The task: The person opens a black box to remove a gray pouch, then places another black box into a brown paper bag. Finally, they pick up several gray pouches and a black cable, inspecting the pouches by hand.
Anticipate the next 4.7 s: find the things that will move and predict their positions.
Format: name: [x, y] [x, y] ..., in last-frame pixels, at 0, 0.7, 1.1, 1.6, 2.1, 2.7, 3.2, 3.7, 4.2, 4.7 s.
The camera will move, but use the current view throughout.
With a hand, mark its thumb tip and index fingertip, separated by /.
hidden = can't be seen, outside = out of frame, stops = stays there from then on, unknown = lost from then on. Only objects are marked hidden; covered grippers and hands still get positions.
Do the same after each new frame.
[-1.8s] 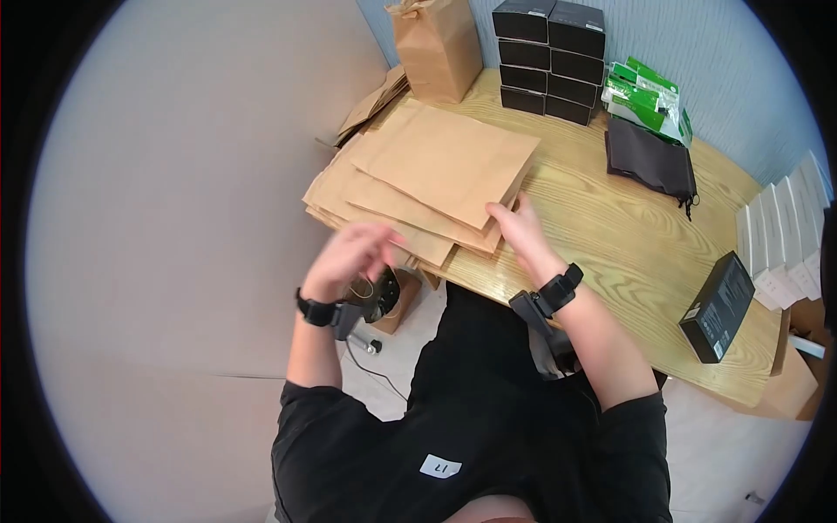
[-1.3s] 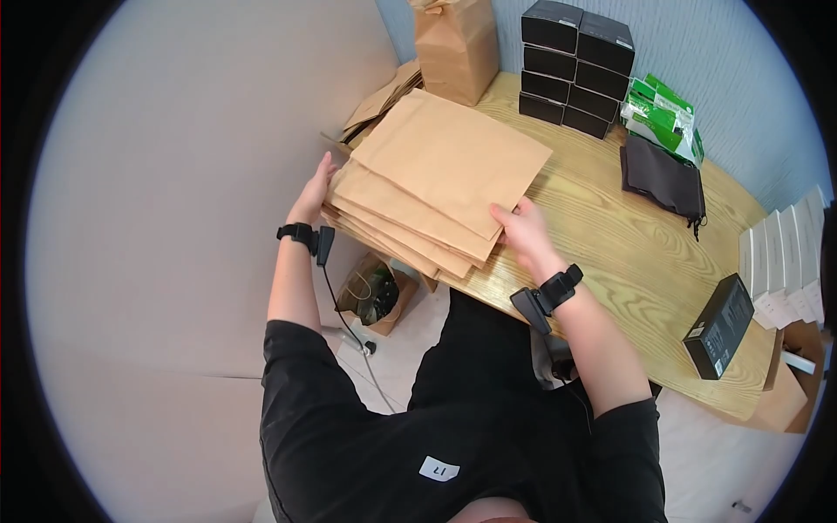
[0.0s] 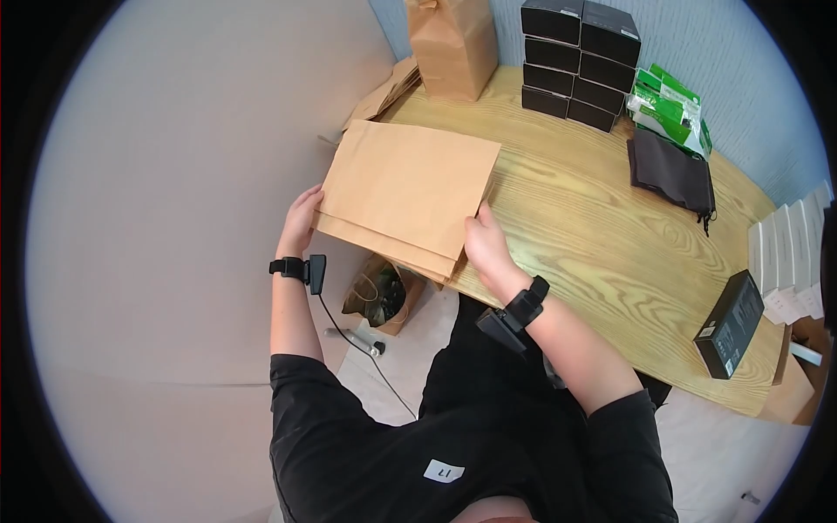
black printed box sleeve: [730, 324] [730, 324] [735, 323] [705, 309] [670, 280] [673, 276] [679, 274] [685, 273] [686, 278] [688, 263]
left hand: [320, 190]/[328, 187] [292, 185]/[315, 177] [672, 299]/[670, 310] [661, 232]/[664, 227] [662, 215]/[667, 211] [650, 218]/[658, 219] [655, 225]/[653, 219] [660, 227]/[662, 227] [666, 253]/[664, 216] [655, 259]/[668, 212]
right hand: [467, 216]/[472, 200] [619, 307]/[617, 266] [716, 346]/[745, 349] [712, 361]/[723, 343] [727, 299]/[709, 289] [717, 307]/[711, 293] [713, 310]/[714, 293] [707, 312]/[718, 292] [704, 314]/[714, 296] [710, 321]/[718, 300]

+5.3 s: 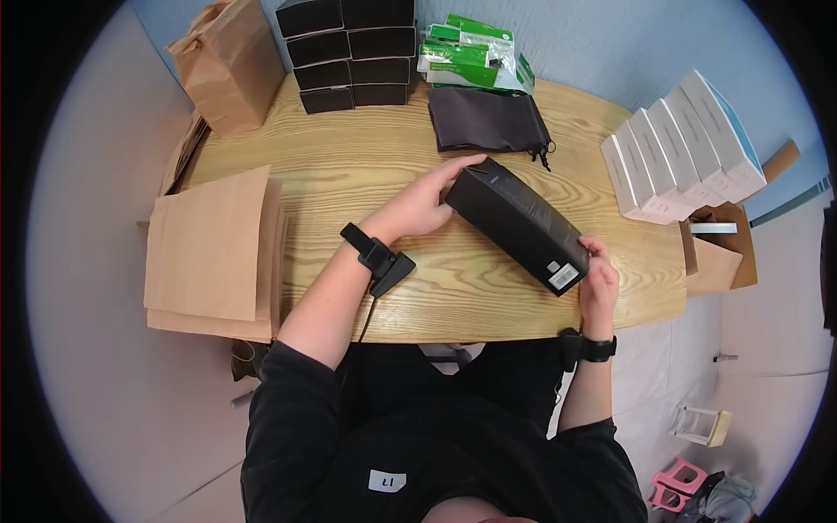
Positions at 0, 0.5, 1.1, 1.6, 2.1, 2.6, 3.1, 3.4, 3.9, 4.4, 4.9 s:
black printed box sleeve: [519, 225] [507, 234] [492, 242] [505, 273] [594, 246] [590, 213] stops
black flip-lid box with smiley graphic: hidden hidden hidden [463, 190] [451, 198] [499, 201] [477, 220] [469, 232] [470, 233] [482, 234] [490, 240]
left hand: [456, 203]/[482, 156] [464, 196]/[474, 171] [460, 173]/[457, 159] [435, 150]/[442, 154] [408, 135]/[417, 145] [442, 148]/[463, 149] [442, 155]/[458, 158] [448, 174]/[464, 164] [433, 198]/[467, 163] [451, 206]/[471, 164] [456, 209]/[471, 173]
right hand: [595, 270]/[584, 269] [577, 292]/[571, 279] [539, 298]/[539, 255] [558, 311]/[554, 270] [611, 295]/[617, 281] [526, 295]/[543, 250] [500, 294]/[503, 250] [504, 294]/[496, 260] [506, 277]/[510, 243] [524, 268]/[518, 236] [528, 261]/[524, 232]

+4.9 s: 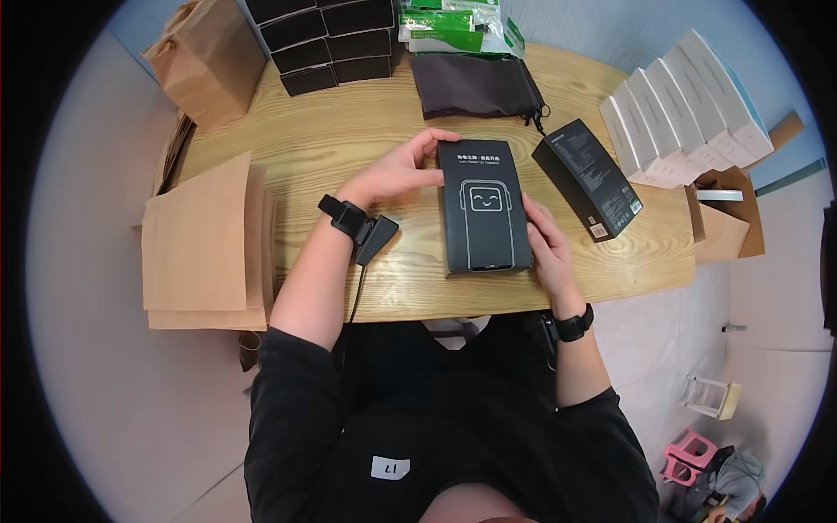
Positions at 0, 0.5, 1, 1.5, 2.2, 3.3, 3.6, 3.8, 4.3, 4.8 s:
black flip-lid box with smiley graphic: [485, 208] [458, 198] [470, 192] [474, 187] [478, 185] [476, 173] [472, 179] [483, 179] [462, 226] [466, 225]
left hand: [447, 178]/[460, 140] [438, 161]/[454, 130] [443, 156]/[462, 139] [447, 169]/[472, 144] [458, 184]/[477, 148] [462, 171]/[445, 105] [462, 168]/[450, 106] [451, 148]/[446, 118] [442, 124]/[433, 113] [476, 182]/[449, 116]
right hand: [527, 229]/[521, 198] [498, 220]/[479, 157] [507, 204]/[492, 151] [500, 191]/[492, 142] [503, 170]/[492, 138] [508, 198]/[513, 196] [533, 150]/[515, 163] [544, 146]/[516, 145] [472, 249]/[478, 229] [473, 252]/[490, 228]

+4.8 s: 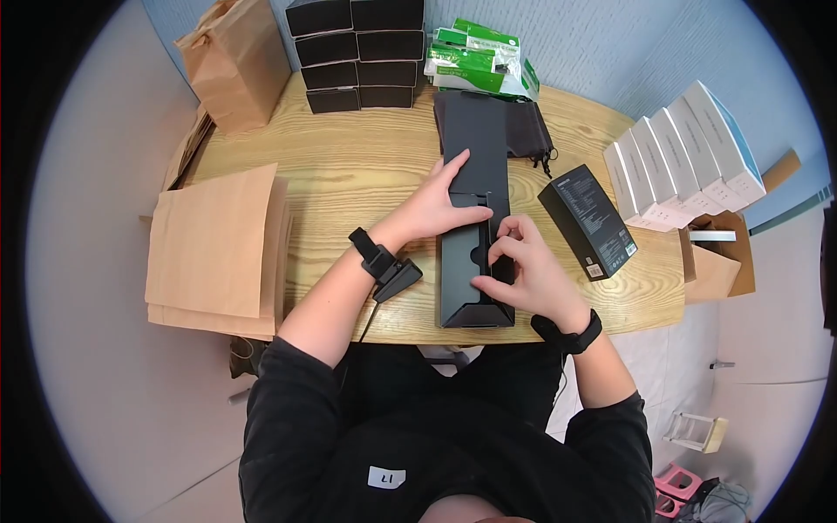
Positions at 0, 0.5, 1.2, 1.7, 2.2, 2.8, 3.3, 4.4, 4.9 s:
black flip-lid box with smiley graphic: [476, 259] [466, 250] [462, 259] [456, 257] [406, 249] [393, 243] [362, 214] stops
gray drawstring pouch: hidden [463, 251] [465, 262] [462, 250] [505, 218] [556, 198] [502, 244] stops
left hand: [488, 220]/[467, 154] [445, 183]/[465, 144] [439, 205]/[478, 176] [431, 203]/[472, 176] [372, 207]/[385, 159] [430, 312]/[421, 254] [363, 285]/[357, 268] [481, 246]/[476, 241] [488, 236]/[486, 234]
right hand: [482, 285]/[498, 264] [522, 274]/[526, 255] [484, 258]/[498, 226] [486, 232]/[497, 222] [568, 182]/[550, 172] [599, 173]/[576, 157] [546, 230]/[543, 219] [553, 240]/[545, 229] [560, 234]/[551, 223]

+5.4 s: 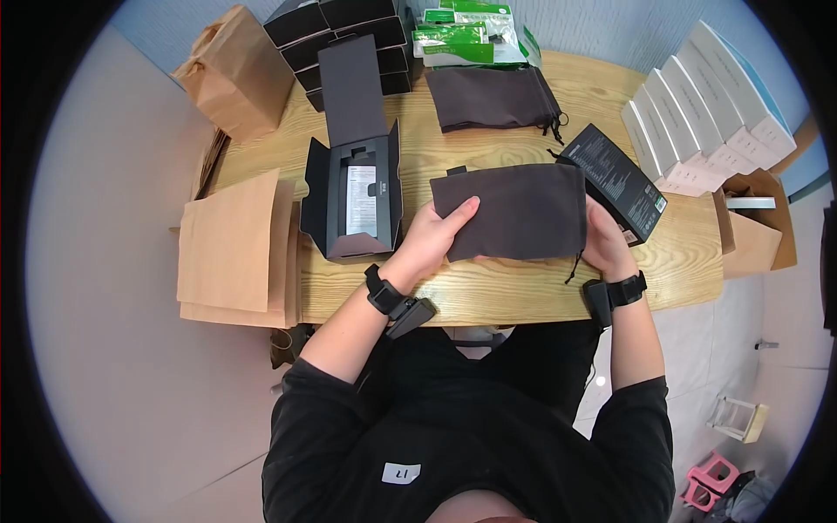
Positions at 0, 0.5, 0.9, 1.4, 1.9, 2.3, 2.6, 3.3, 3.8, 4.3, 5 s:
black flip-lid box with smiley graphic: [358, 197] [358, 197] [358, 197] [358, 197] [358, 197] [358, 197] [360, 201] [403, 229] stops
gray drawstring pouch: [510, 212] [515, 116] [490, 84] [482, 90] [484, 90] stops
left hand: [476, 198]/[483, 200] [452, 185]/[475, 185] [465, 199]/[477, 194] [475, 207]/[488, 203] [476, 208]/[491, 209] [487, 232]/[498, 250] [484, 322]/[493, 321] [409, 287]/[392, 238] [420, 278]/[415, 233] [424, 303]/[413, 245] [407, 304]/[402, 253]
right hand: [581, 204]/[558, 186] [544, 100]/[530, 94] [522, 61]/[522, 61] [465, 131]/[430, 87] [458, 126]/[430, 77] [424, 139]/[421, 82] [395, 192]/[397, 176] [419, 263]/[415, 216] [430, 239]/[424, 216] [410, 149]/[406, 135] [426, 299]/[417, 260]

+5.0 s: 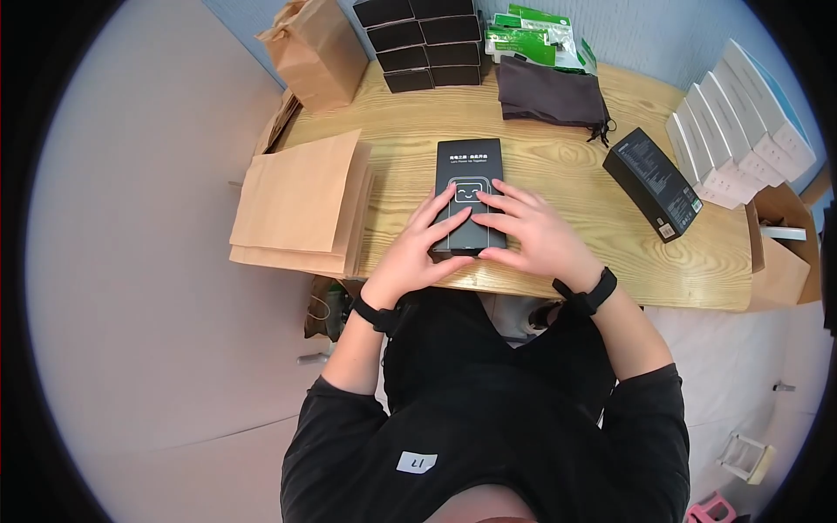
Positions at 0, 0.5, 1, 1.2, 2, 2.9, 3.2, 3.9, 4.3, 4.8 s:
black printed box sleeve: [653, 184] [653, 184] [653, 184] [653, 184] [653, 184] [618, 202] [546, 230] [549, 221] [572, 216] [587, 214]
black flip-lid box with smiley graphic: [469, 196] [470, 194] [471, 194] [470, 193] [471, 192] [465, 189] [444, 180] [443, 180] [462, 217] [478, 218]
left hand: [466, 261]/[469, 211] [458, 252]/[464, 211] [460, 256]/[455, 199] [459, 251]/[454, 199] [457, 252]/[466, 235] [494, 247]/[461, 187] [409, 195]/[424, 182] [399, 192]/[388, 182] [405, 198]/[418, 194] [429, 198]/[443, 197]
right hand: [487, 254]/[483, 217] [490, 252]/[482, 224] [490, 257]/[476, 216] [490, 252]/[477, 217] [489, 254]/[477, 239] [649, 205]/[668, 197] [613, 190]/[634, 168] [575, 275]/[586, 198] [604, 262]/[601, 183] [631, 188]/[631, 175]

